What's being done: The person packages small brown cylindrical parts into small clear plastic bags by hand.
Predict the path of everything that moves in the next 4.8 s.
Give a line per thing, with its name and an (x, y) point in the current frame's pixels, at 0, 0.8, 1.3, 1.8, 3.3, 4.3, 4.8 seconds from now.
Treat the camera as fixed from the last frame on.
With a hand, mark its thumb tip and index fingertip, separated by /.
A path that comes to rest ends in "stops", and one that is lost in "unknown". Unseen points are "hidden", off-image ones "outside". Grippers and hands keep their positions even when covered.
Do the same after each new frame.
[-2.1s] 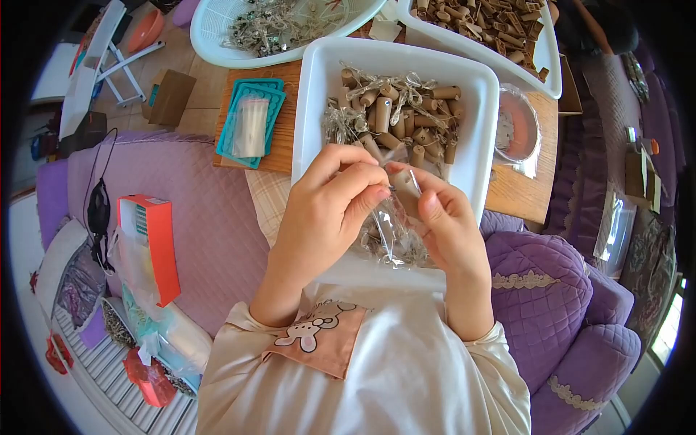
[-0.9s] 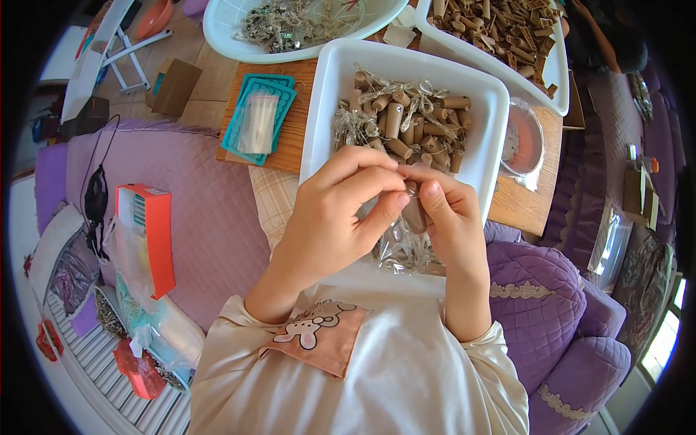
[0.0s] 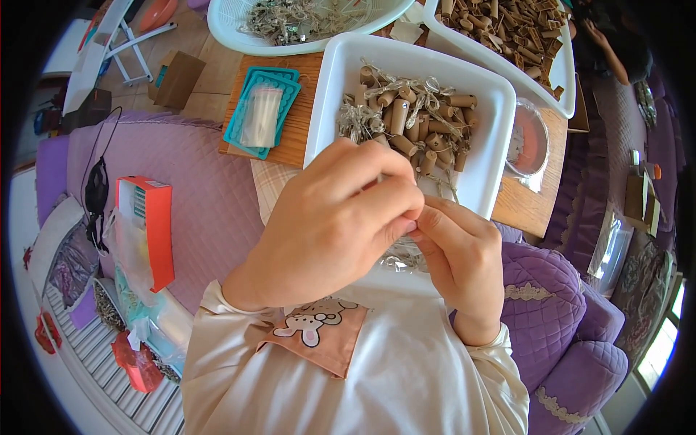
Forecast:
brown cylindrical part with cord: hidden (438, 240) hidden hidden hidden hidden (503, 203)
small clear plastic bag: hidden (424, 247) (417, 258) (413, 277) hidden (443, 289) (499, 215)
left hand: (398, 218)/(402, 213) (384, 225)/(374, 214) (420, 236)/(419, 219) (406, 238)/(405, 239) (413, 235)/(440, 238) (396, 247)/(422, 255) (370, 234)/(370, 234)
right hand: (413, 231)/(410, 208) (447, 217)/(427, 210) (419, 246)/(420, 217) (410, 266)/(414, 233) (416, 254)/(431, 210) (438, 261)/(434, 256) (534, 168)/(499, 167)

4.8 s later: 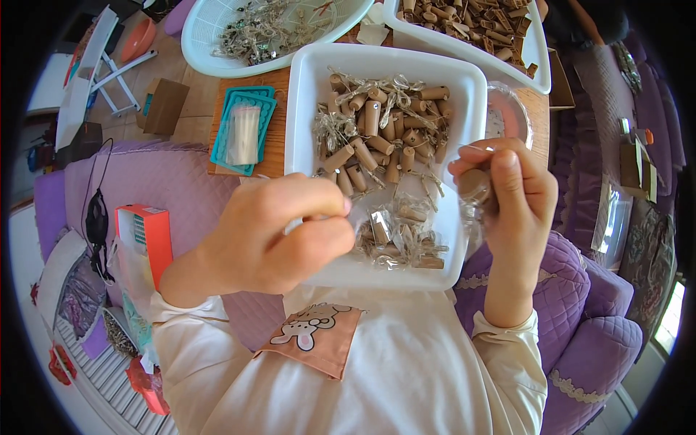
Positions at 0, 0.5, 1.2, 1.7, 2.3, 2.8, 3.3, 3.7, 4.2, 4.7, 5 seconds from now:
brown cylindrical part with cord: (476, 188) (431, 213) (452, 254) (402, 262) (384, 252) stops
small clear plastic bag: (474, 201) (410, 214) (440, 258) (394, 250) (383, 249) stops
brown cylindrical part with cord: hidden hidden hidden hidden hidden (453, 99) (406, 116) (391, 142) (399, 155) (418, 153) (408, 145)
small clear plastic bag: hidden hidden hidden hidden (244, 135) (237, 136) (414, 229) (384, 191) (370, 176) (347, 158) (357, 173)
left hand: (342, 235)/(340, 235) (383, 217)/(363, 215) (421, 224)/(399, 220) (276, 152)/(275, 147) (235, 140)/(215, 141) (223, 136)/(221, 136) (395, 239)/(402, 190) (376, 192)/(375, 186) (346, 170)/(348, 171) (326, 165)/(310, 148) (341, 180)/(323, 153)
right hand: (502, 147)/(466, 152) (454, 178)/(418, 177) (483, 189)/(468, 218) (389, 238)/(406, 233) (382, 153)/(387, 134) (466, 105)/(449, 95) (426, 127)/(409, 111) (409, 154)/(393, 133) (402, 170)/(403, 143) (418, 173)/(436, 149) (411, 161)/(423, 140)

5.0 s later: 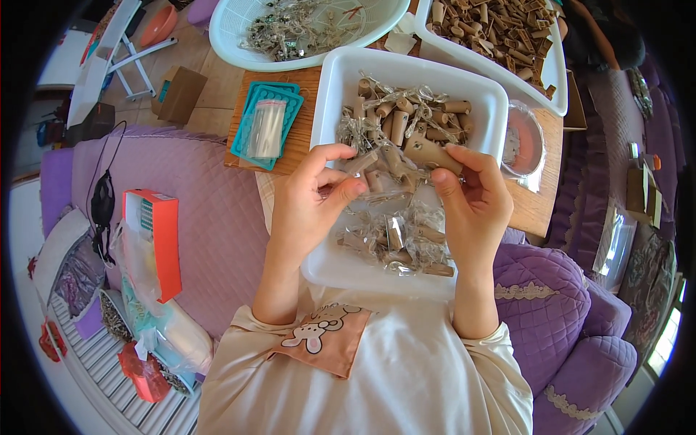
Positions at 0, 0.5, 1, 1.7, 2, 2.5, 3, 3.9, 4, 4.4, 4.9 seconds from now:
brown cylindrical part with cord: (433, 156) (403, 200) (405, 199) (410, 195) (415, 193) hidden hidden hidden hidden hidden hidden
small clear plastic bag: (381, 177) (388, 214) (394, 217) (408, 189) (414, 189) (409, 240) (409, 243) (419, 249) (417, 250) (416, 252) (418, 260)
left hand: (366, 183)/(349, 155) (391, 222)/(385, 180) (405, 224)/(389, 175) (418, 217)/(405, 162) (424, 209)/(406, 162) (416, 208)/(415, 192) (406, 211)/(407, 203) (425, 222)/(421, 209) (424, 224)/(421, 211) (415, 222)/(415, 208) (410, 220)/(418, 215)
right hand: (434, 171)/(448, 152) (414, 205)/(412, 185) (412, 204)/(417, 181) (451, 208)/(438, 155) (433, 196)/(414, 179) (408, 219)/(400, 190) (418, 226)/(411, 201) (427, 227)/(420, 196) (427, 230)/(422, 193) (429, 231)/(420, 195) (429, 233)/(421, 220)

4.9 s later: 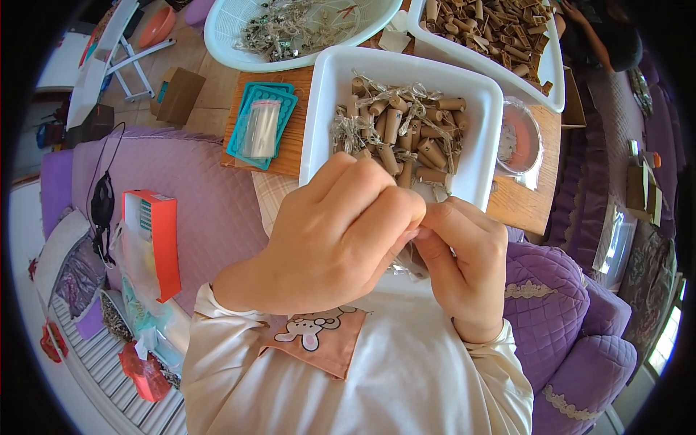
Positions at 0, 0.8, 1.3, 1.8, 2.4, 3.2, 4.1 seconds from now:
brown cylindrical part with cord: hidden (424, 241) hidden hidden hidden hidden (415, 280)
small clear plastic bag: (409, 259) (424, 222) (411, 240) (414, 252) (410, 258) (430, 253) (429, 273)
left hand: (400, 219)/(406, 214) (424, 237)/(405, 202) (407, 213)/(405, 202) (410, 232)/(408, 220) (407, 235)/(403, 229) (436, 242)/(433, 170) (431, 248)/(404, 242)
right hand: (419, 232)/(411, 218) (441, 189)/(427, 177) (428, 224)/(416, 210) (419, 220)/(423, 248) (435, 215)/(440, 235) (469, 213)/(478, 238) (474, 240)/(478, 260)

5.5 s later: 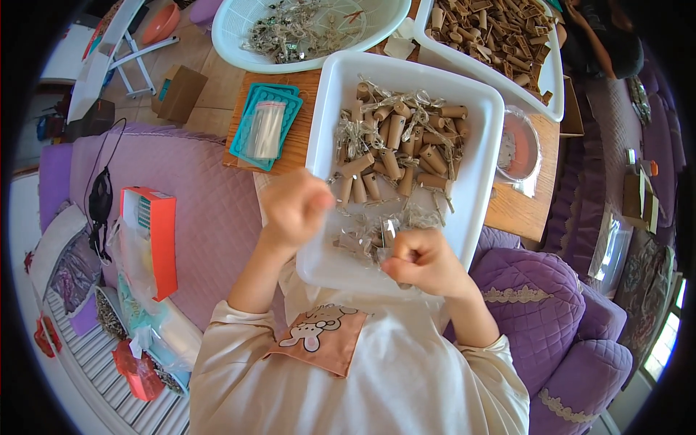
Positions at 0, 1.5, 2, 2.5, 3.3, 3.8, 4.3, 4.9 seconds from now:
brown cylindrical part with cord: hidden (438, 197) (400, 182) (404, 192) (399, 191) (404, 191) (433, 170) (451, 193)
small clear plastic bag: hidden hidden hidden (268, 129) (265, 130) (249, 121) (349, 154) (406, 212)
left hand: (330, 189)/(322, 192) (409, 213)/(414, 210) (386, 200)/(369, 196) (254, 141)/(236, 133) (259, 138)/(248, 134) (252, 135)/(243, 126) (339, 174)/(334, 163) (399, 225)/(393, 211)
right hand: (389, 261)/(411, 268) (464, 180)/(430, 170) (405, 194)/(401, 175) (410, 200)/(405, 181) (405, 200)/(401, 180) (409, 199)/(405, 179) (434, 188)/(438, 156) (448, 207)/(456, 184)

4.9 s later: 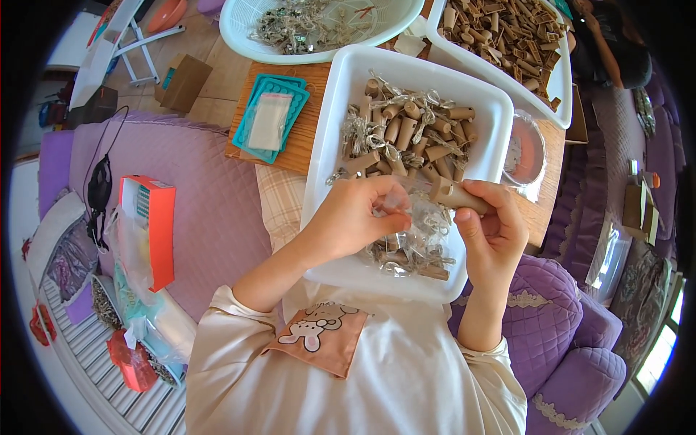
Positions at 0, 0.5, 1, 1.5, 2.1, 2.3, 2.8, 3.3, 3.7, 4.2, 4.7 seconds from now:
brown cylindrical part with cord: (459, 196) (460, 202) (440, 218) (433, 210) (409, 186) (407, 186) (419, 198) (452, 203) (419, 238) (419, 263) (453, 259)
small clear plastic bag: (411, 212) (416, 216) (412, 228) (415, 232) (402, 209) (404, 206) (419, 198) (456, 190) (418, 240) (416, 260) (438, 260)
left hand: (403, 225)/(398, 211) (408, 235)/(406, 212) (406, 246)/(412, 214) (421, 220)/(424, 208) (402, 161)/(421, 183) (412, 155)/(429, 171) (419, 150)/(448, 155) (420, 239)/(417, 243) (426, 206)/(427, 194) (411, 219)/(415, 216) (402, 236)/(402, 233)
right hand: (455, 210)/(465, 187) (464, 209)/(472, 190) (449, 218)/(454, 200) (440, 214)/(440, 196) (417, 193)/(427, 172) (415, 197)/(423, 179) (433, 186)/(445, 155) (479, 176)/(460, 166) (431, 205)/(420, 187) (423, 236)/(421, 216) (459, 213)/(444, 217)

